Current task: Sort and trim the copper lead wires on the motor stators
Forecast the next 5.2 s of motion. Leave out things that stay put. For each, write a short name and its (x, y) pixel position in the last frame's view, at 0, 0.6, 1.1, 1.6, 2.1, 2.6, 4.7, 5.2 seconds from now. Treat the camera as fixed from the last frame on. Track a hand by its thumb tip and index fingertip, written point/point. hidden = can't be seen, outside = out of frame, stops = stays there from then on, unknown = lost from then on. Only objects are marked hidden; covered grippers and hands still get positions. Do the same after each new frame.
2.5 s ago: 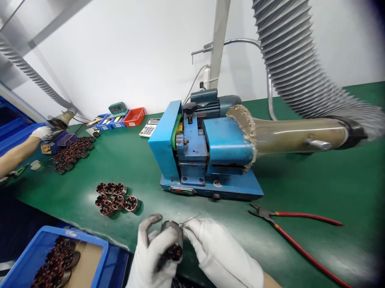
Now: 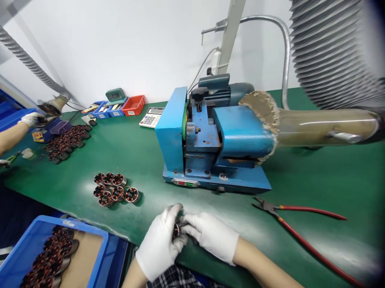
copper-wound motor stator: (176, 229) (182, 227) (188, 226) (189, 230) (189, 229) (189, 229) (185, 229) (185, 227)
red-handled cutting pliers: (292, 219) (292, 219) (263, 236) (220, 256) (225, 257) (220, 253) (230, 249) hidden
left hand: (178, 233)/(182, 205) (183, 232)/(186, 213) (187, 230)/(193, 222) (189, 231)/(192, 231) (188, 230)/(191, 230) (189, 231)/(191, 231) (182, 228)/(187, 231) (182, 225)/(186, 227)
right hand: (184, 225)/(180, 228) (288, 215)/(295, 197) (266, 248)/(257, 227) (222, 277)/(224, 277) (231, 272)/(236, 277) (218, 264)/(221, 270) (226, 263)/(221, 258) unknown

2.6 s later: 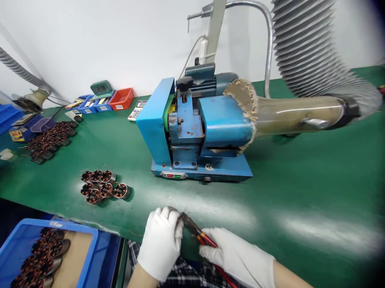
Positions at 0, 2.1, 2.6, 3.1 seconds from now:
red-handled cutting pliers: (205, 239) (214, 235) hidden hidden
left hand: (176, 222)/(179, 221) (170, 219)/(175, 222) stops
right hand: (203, 250)/(206, 255) (210, 248)/(207, 243) unknown

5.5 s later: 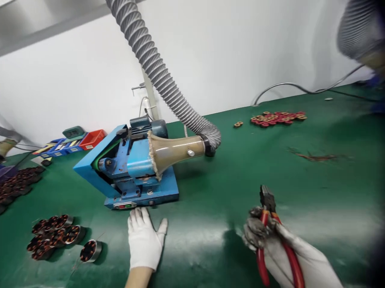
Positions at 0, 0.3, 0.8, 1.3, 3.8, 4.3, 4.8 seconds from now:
copper-wound motor stator: (74, 235) (74, 235) (74, 235) (74, 235) (74, 235) (74, 235) (87, 245)
red-handled cutting pliers: (272, 226) (280, 242) (226, 231) (181, 222) stops
left hand: (162, 221)/(144, 208) (242, 215)/(227, 196) (139, 275)/(145, 267) (96, 273)/(85, 260) unknown
right hand: (272, 220)/(258, 215) (274, 226)/(262, 226) unknown

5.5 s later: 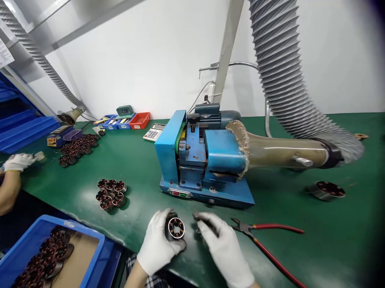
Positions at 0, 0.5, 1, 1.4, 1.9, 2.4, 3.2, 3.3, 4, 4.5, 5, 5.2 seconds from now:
copper-wound motor stator: (175, 228) (178, 234) (176, 233) (175, 232) (173, 232) (177, 233) (184, 233) (185, 233) (188, 234) (180, 236) (182, 247) (180, 249)
left hand: (177, 242)/(171, 210) (180, 248)/(173, 212) (181, 247)/(175, 215) (179, 245)/(175, 216) (176, 245)/(172, 214) (201, 272)/(187, 213) (187, 240)/(192, 224) (187, 239)/(193, 229) (184, 237)/(191, 234) (186, 248)/(183, 222) (186, 249)/(184, 227) (192, 260)/(195, 255)
right hand: (197, 223)/(190, 216) (180, 207)/(181, 213) (182, 232)/(181, 234) (199, 224)/(195, 228) (200, 224)/(189, 223) (185, 240)/(177, 225) (189, 231)/(189, 238) (189, 232)/(191, 240) (196, 234)/(188, 233) (198, 233)/(186, 232) (195, 234)/(199, 242) (198, 231)/(196, 243)

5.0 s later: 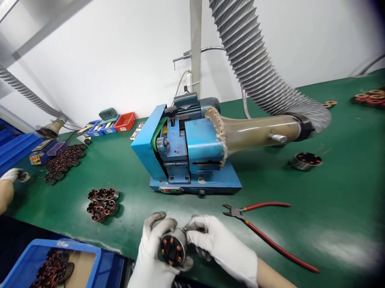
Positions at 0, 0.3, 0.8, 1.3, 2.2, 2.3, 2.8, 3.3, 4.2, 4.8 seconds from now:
copper-wound motor stator: (173, 248) (171, 252) (166, 242) (172, 243) (162, 239) (162, 237) (156, 232) (165, 236) stops
left hand: (179, 249)/(173, 227) (183, 260)/(185, 254) (175, 249)/(176, 236) unknown
right hand: (184, 232)/(189, 240) (187, 229)/(187, 241) (184, 233)/(188, 244) (183, 230)/(185, 241) (168, 230)/(169, 239) (169, 229)/(169, 238) (201, 207)/(196, 209) (164, 246)/(159, 230) (159, 228)/(156, 223) (164, 216)/(164, 208)

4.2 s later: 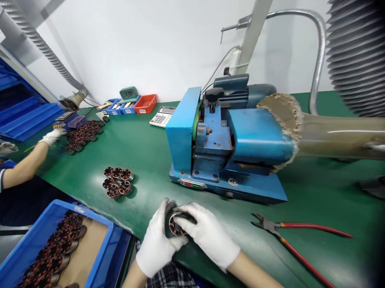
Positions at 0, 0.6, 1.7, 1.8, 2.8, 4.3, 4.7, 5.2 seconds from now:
copper-wound motor stator: (177, 225) (176, 226) (174, 236) (175, 237) (182, 234) (177, 232) (173, 227) (173, 228)
left hand: (179, 236)/(169, 201) (183, 237)/(178, 218) (177, 249)/(180, 221) (178, 255)/(182, 223) (182, 238)/(182, 218) (174, 233)/(176, 220) (176, 236)/(173, 214) (178, 236)/(174, 215)
right hand: (177, 219)/(174, 213) (187, 209)/(184, 199) (187, 236)/(182, 232) (194, 243)/(189, 242) (210, 235)/(200, 234) (188, 224)/(193, 238) (218, 225)/(210, 230) (193, 226)/(185, 225)

